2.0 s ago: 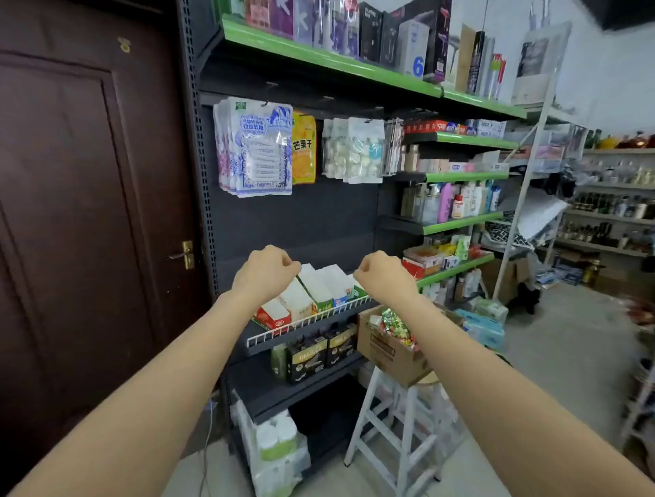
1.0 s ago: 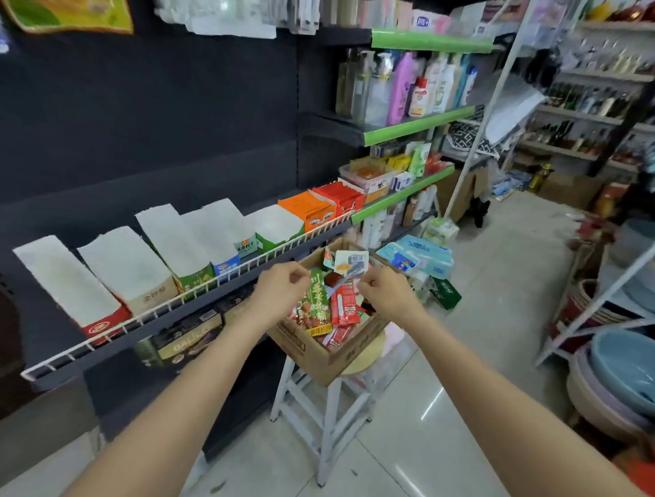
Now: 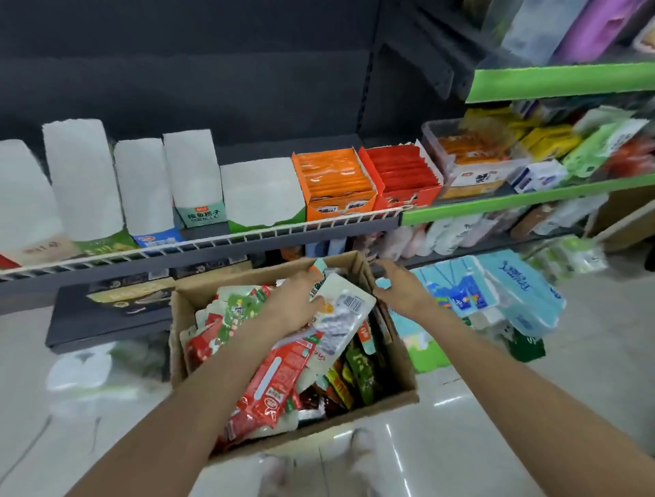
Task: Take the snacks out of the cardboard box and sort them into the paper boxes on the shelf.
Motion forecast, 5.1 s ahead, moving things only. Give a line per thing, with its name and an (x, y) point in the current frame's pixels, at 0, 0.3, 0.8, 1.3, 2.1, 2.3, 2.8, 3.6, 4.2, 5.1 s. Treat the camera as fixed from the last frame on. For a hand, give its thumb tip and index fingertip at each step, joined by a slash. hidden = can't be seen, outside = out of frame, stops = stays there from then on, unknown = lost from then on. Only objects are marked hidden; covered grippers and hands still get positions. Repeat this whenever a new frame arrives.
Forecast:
pale green enoki mushroom pouch: (336, 320) (338, 321) (336, 306) (306, 264) (120, 264) outside outside outside (5, 173) (5, 186)
blue konjac snack packet: hidden hidden hidden (366, 255) (223, 280) (85, 321) outside outside outside outside
left hand: (322, 296)/(322, 275) (336, 300)/(315, 281) (317, 278)/(311, 284) (272, 238)/(268, 238) (100, 254)/(96, 241) outside outside outside outside outside
right hand: (373, 288)/(373, 263) (369, 289)/(367, 262) (376, 280)/(373, 285) (389, 217)/(386, 223) (171, 213)/(166, 224) (56, 245)/(14, 252) outside outside outside/(20, 148) (1, 158)/outside

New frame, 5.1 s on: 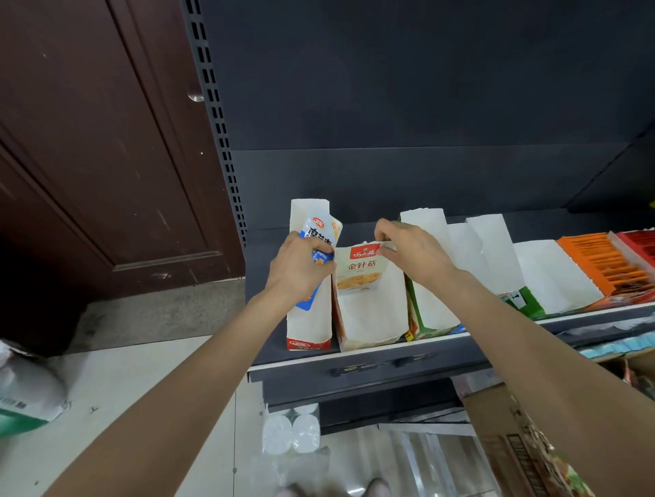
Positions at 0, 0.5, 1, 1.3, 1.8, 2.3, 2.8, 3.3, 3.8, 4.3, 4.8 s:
pale green enoki mushroom pouch: (360, 267) (383, 267) (373, 275) (367, 285) (365, 280) stops
blue konjac snack packet: (318, 251) (363, 236) (340, 256) (339, 256) (427, 247) (511, 229) (459, 247) (452, 254) (455, 243) (456, 247) (455, 252)
left hand: (331, 257)/(330, 244) (368, 235)/(373, 217) (344, 244)/(353, 231) (346, 247)/(353, 232) (442, 249)/(422, 207) (464, 261)/(433, 238) (461, 267)/(442, 252) (457, 268)/(441, 252) (451, 256)/(434, 245) (451, 252)/(436, 239) (453, 251)/(439, 238)
right hand: (380, 245)/(382, 235) (386, 248)/(382, 232) (381, 249)/(377, 247) (381, 254)/(379, 235) (452, 225)/(443, 218) (530, 227)/(528, 216) (473, 227)/(475, 226) (472, 220)/(461, 222) (479, 215)/(479, 216) (476, 218)/(469, 222) (471, 224)/(465, 208)

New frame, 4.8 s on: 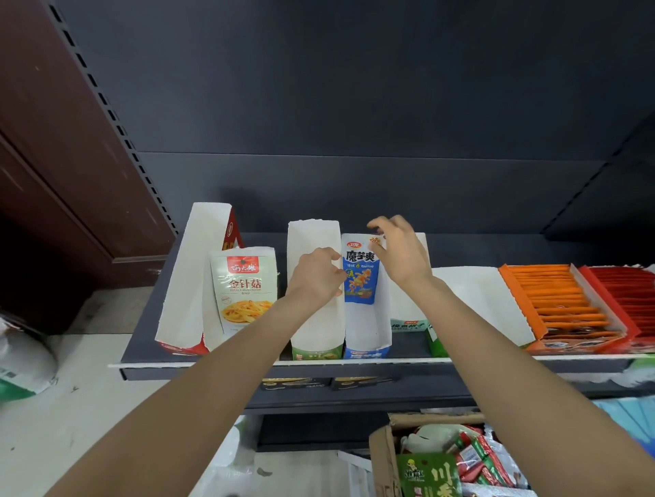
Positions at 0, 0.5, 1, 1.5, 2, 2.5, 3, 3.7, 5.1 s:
red spicy snack packet: hidden outside outside outside outside outside outside outside (209, 193)
red spicy snack packet: hidden outside outside outside outside outside outside (371, 444) (205, 211)
left hand: (342, 267)/(337, 252) (387, 356)/(391, 345) outside/(465, 445) outside outside outside outside (320, 461)/(319, 453) (175, 258)/(186, 246)
right hand: (373, 240)/(371, 222) (413, 380)/(404, 373) outside outside outside outside outside outside/(370, 458) (184, 209)/(205, 203)

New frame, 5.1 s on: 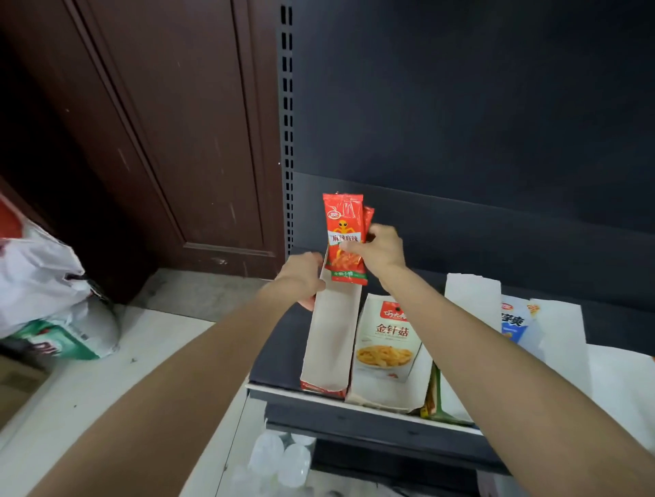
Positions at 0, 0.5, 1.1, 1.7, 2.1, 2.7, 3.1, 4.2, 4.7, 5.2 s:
red spicy snack packet: (366, 227) (342, 264) (338, 263) hidden hidden hidden hidden hidden hidden hidden
red spicy snack packet: (345, 239) (341, 269) (337, 269) (340, 280) stops
pair of red spicy snack packets: outside outside outside outside outside outside outside (561, 448) (388, 273) (351, 233)
left hand: (318, 285)/(324, 272) (322, 288)/(321, 268) (329, 280)/(317, 269) (444, 415)/(450, 404) outside outside outside (566, 467)/(536, 405) (359, 259)/(362, 260) (332, 275)/(322, 256)
right hand: (339, 239)/(352, 233) (351, 241)/(353, 235) (344, 241)/(348, 228) (488, 437)/(473, 422) outside outside outside (566, 428)/(548, 399) (388, 253)/(392, 248) (339, 221)/(351, 212)

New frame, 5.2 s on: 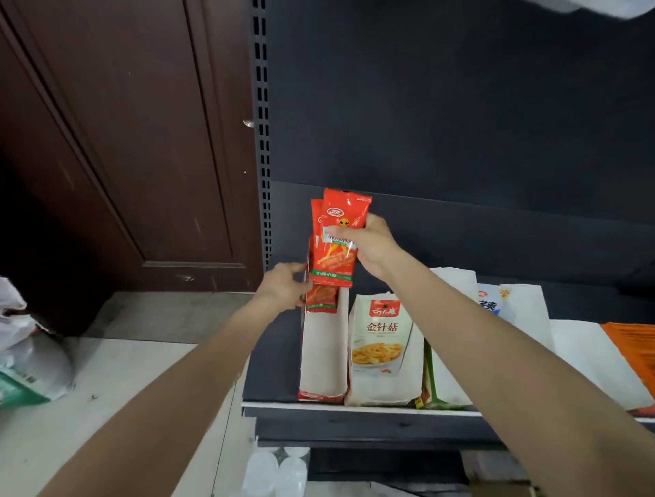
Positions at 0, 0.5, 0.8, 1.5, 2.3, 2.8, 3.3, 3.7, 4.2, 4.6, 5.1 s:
pair of red spicy snack packets: (337, 238) (325, 248) (328, 259) (319, 272) (329, 267) stops
pair of pale green enoki mushroom pouches: outside outside outside outside outside outside outside outside outside outside (621, 429)
left hand: (319, 281)/(306, 263) (310, 283)/(303, 264) (312, 283)/(302, 264) (309, 282)/(306, 265) (408, 313)/(411, 301) outside outside outside outside outside outside/(632, 412)
right hand: (323, 227)/(333, 217) (324, 239)/(328, 231) (327, 255)/(336, 227) (326, 250)/(326, 234) (435, 305)/(430, 289) outside outside outside outside outside outside/(633, 448)

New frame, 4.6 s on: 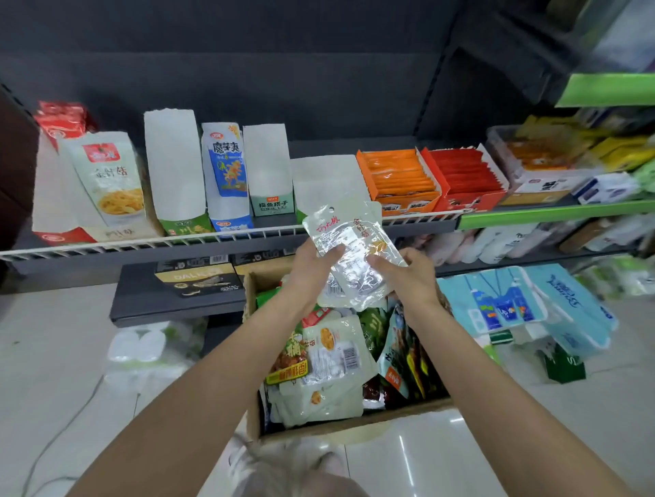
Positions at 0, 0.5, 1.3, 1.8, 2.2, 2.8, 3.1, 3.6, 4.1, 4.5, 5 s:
pair of pale green enoki mushroom pouches: (350, 253) (203, 177) (65, 115) (97, 157) (108, 179) stops
bunch of three pale green enoki mushroom pouches: (333, 350) (333, 350) (333, 350) (333, 350) (333, 350) (333, 350) (333, 350) (333, 343) (344, 313) (327, 292) (311, 272)
left hand: (346, 244)/(336, 234) (229, 161)/(248, 175) (35, 112)/(28, 95) (57, 143)/(50, 117) (71, 157)/(76, 151) (105, 174)/(113, 164) (237, 247)/(247, 238) (326, 378)/(314, 298) (356, 358)/(335, 287) (325, 289)/(326, 272) (281, 246)/(281, 236)
right hand: (366, 252)/(385, 263) (223, 222)/(216, 190) (76, 125)/(86, 110) (104, 158)/(116, 138) (113, 157)/(114, 145) (139, 171)/(131, 161) (268, 250)/(265, 242) (331, 344)/(348, 314) (348, 290)/(347, 288) (340, 294)/(352, 275) (345, 270)/(351, 252)

